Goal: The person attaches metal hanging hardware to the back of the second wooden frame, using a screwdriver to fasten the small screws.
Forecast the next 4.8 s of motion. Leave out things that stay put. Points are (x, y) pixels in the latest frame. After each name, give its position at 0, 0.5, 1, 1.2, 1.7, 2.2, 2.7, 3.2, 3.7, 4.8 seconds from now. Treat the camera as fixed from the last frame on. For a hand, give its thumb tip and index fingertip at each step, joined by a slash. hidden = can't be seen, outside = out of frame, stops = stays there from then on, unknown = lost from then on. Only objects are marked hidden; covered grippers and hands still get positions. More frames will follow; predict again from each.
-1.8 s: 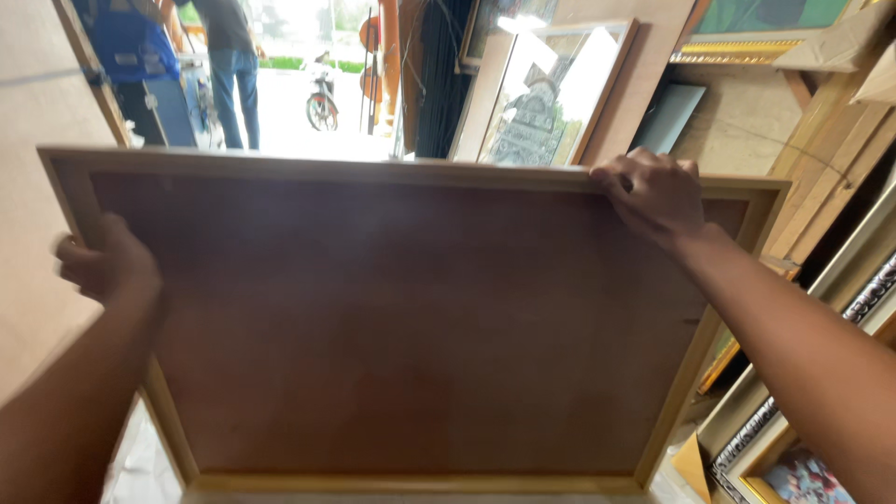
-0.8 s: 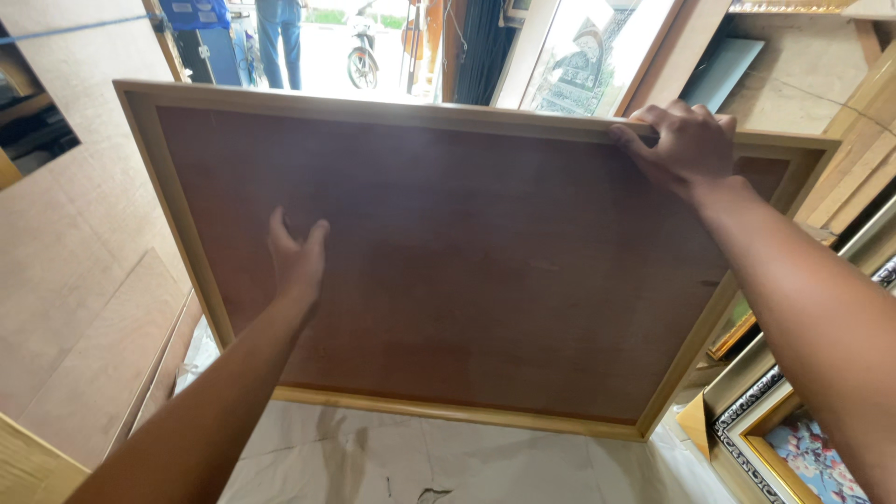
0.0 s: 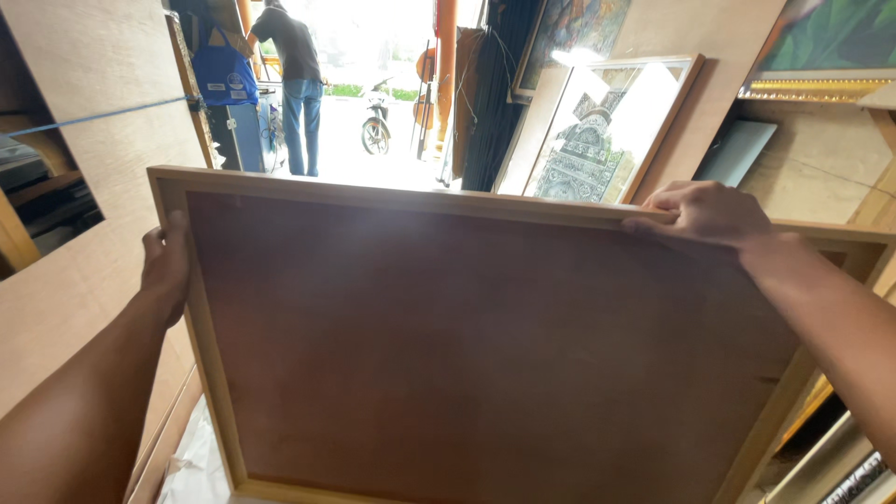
large wooden frame with plywood backing: (483, 385) (488, 379) (490, 385) (500, 348) (506, 202) (465, 238) (465, 240) (474, 235) (462, 250) (454, 337)
left hand: (175, 212)/(168, 228) (174, 252)/(199, 287) (166, 285)/(202, 319) (171, 227)/(196, 270) outside outside outside (63, 271)/(155, 261) (7, 233)/(126, 288) (66, 344)/(110, 317)
right hand: (629, 223)/(668, 236) (457, 191)/(496, 216) (477, 195)/(519, 214) (530, 153)/(563, 179) outside/(800, 72) (738, 105)/(697, 176) (750, 124)/(718, 189) (807, 159)/(788, 223) (786, 216)/(750, 283) (721, 325)/(693, 376)

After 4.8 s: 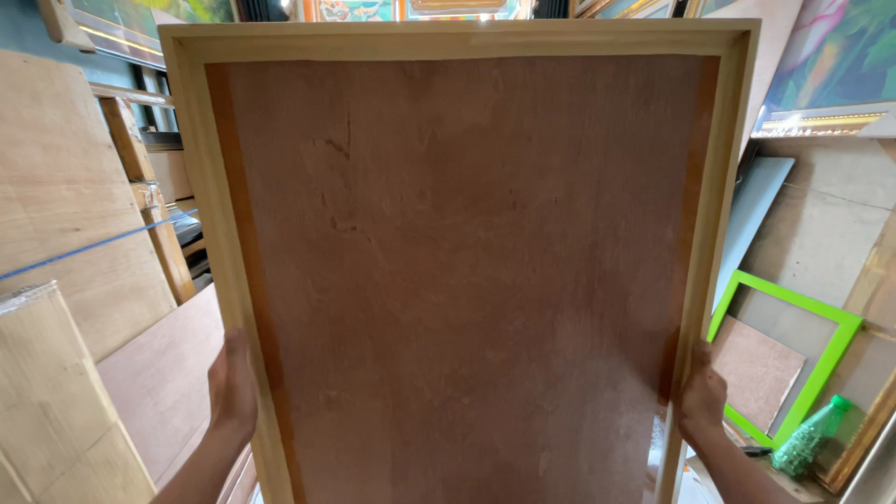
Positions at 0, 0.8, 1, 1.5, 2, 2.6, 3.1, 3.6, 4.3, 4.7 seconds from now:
large wooden frame with plywood backing: (469, 343) (458, 332) (455, 358) (455, 414) (453, 439) (452, 447) (451, 445) (446, 462) (446, 478) (444, 476)
left hand: (229, 328)/(243, 321) (263, 384)/(287, 442) (274, 389)/(290, 453) (308, 438)/(284, 501) (326, 467)/outside (333, 488)/outside (351, 463)/(337, 459) outside outside outside
right hand: (707, 338)/(692, 388) (657, 345)/(652, 389) (633, 354)/(645, 401) (608, 409)/(635, 456) (591, 431)/(614, 480) (577, 433)/(610, 473) (572, 445)/(594, 458) outside outside outside

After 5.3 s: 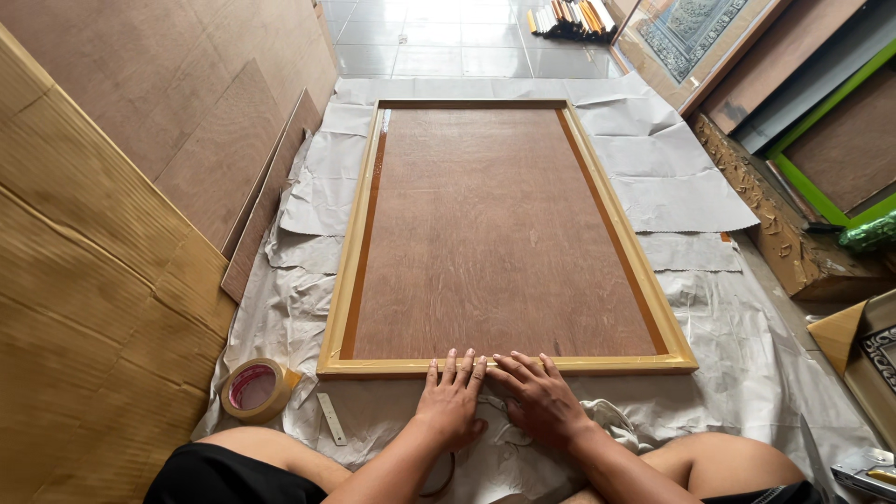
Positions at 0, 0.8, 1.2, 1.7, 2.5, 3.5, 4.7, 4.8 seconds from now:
large wooden frame with plywood backing: (484, 204) (486, 207) (486, 217) (485, 261) stops
left hand: (485, 424)/(483, 359) (452, 368)/(456, 369) (449, 387)/(455, 385) (501, 368)/(495, 323) (530, 140)/(516, 88) outside outside outside
right hand: (510, 403)/(486, 370) (526, 373)/(524, 365) (533, 394)/(527, 384) (541, 358)/(545, 331) (632, 123)/(631, 86) outside outside outside

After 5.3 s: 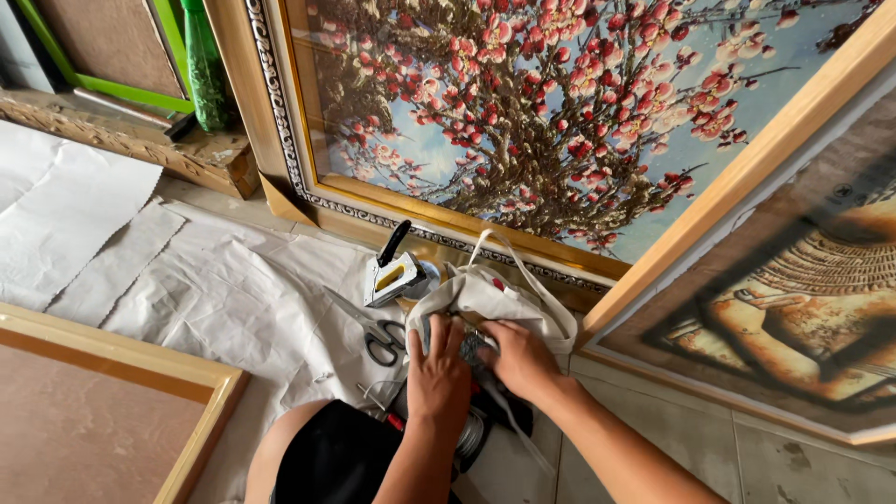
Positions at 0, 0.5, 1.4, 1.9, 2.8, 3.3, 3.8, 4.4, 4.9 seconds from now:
small metal hanging hardware: hidden hidden hidden (469, 345) (480, 347) (480, 352) (482, 356) (486, 351) hidden
left hand: (464, 370)/(461, 343) (449, 380)/(466, 351) (455, 352)/(468, 350) (464, 352)/(471, 338) (468, 356)/(472, 350) (469, 362)/(472, 354) (474, 368)/(477, 354) (486, 361)/(484, 365) (466, 388)/(468, 387)
right hand: (477, 349)/(478, 324) (479, 324)/(484, 328) (474, 340)/(475, 336) (473, 342)/(466, 337) (479, 347)/(472, 328) (482, 353)/(474, 327) (492, 356)/(473, 344) (488, 355)/(486, 347) (465, 364)/(466, 372)

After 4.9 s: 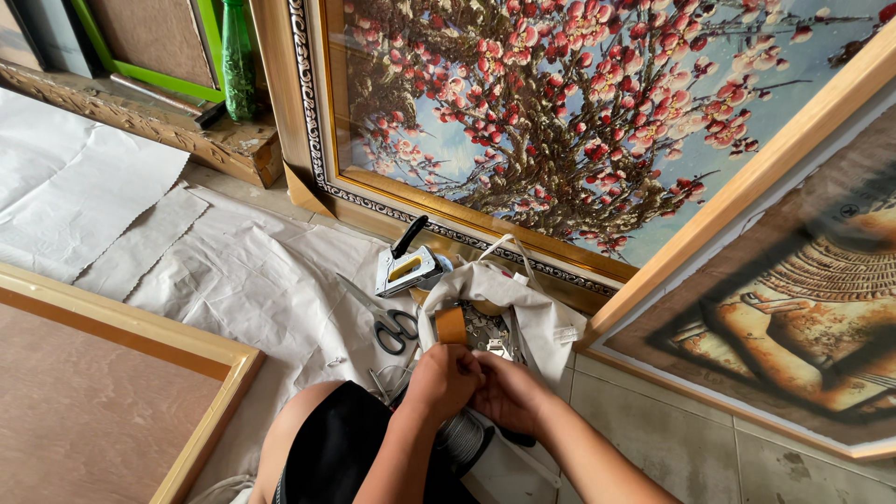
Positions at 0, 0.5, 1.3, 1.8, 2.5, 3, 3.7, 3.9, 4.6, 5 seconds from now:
left hand: (473, 379)/(475, 378) (460, 346)/(457, 334) (465, 333)/(473, 326) (466, 330)/(469, 324) (459, 334)/(461, 331) (468, 337)/(468, 331) (467, 339)/(469, 336) (467, 340)/(472, 337) (476, 339)/(478, 338) (480, 341)/(481, 339)
right hand: (472, 357)/(472, 365) (478, 331)/(479, 329) (477, 320)/(485, 337) (477, 319)/(475, 325) (476, 323)/(468, 322) (478, 320)/(474, 328) (479, 325)/(471, 331) (481, 326)/(474, 332) (488, 325)/(478, 330) (491, 327)/(480, 336)

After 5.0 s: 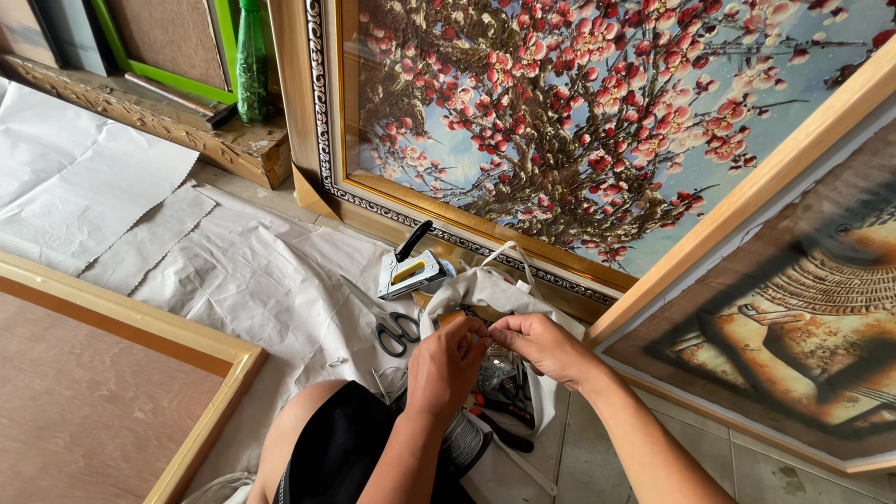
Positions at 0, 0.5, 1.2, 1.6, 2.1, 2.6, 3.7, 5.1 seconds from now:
left hand: (482, 344)/(482, 342) (482, 344)/(481, 343) (483, 349)/(486, 348) (488, 344)/(482, 343) (489, 347)/(482, 349) (491, 351)/(489, 353) (498, 346)/(505, 344) (440, 320)/(441, 328)
right hand: (492, 331)/(481, 339) (490, 333)/(482, 341) (495, 337)/(489, 350) (492, 336)/(488, 347) (489, 340)/(483, 351) (498, 346)/(486, 357) (483, 346)/(497, 354) (493, 328)/(491, 331)

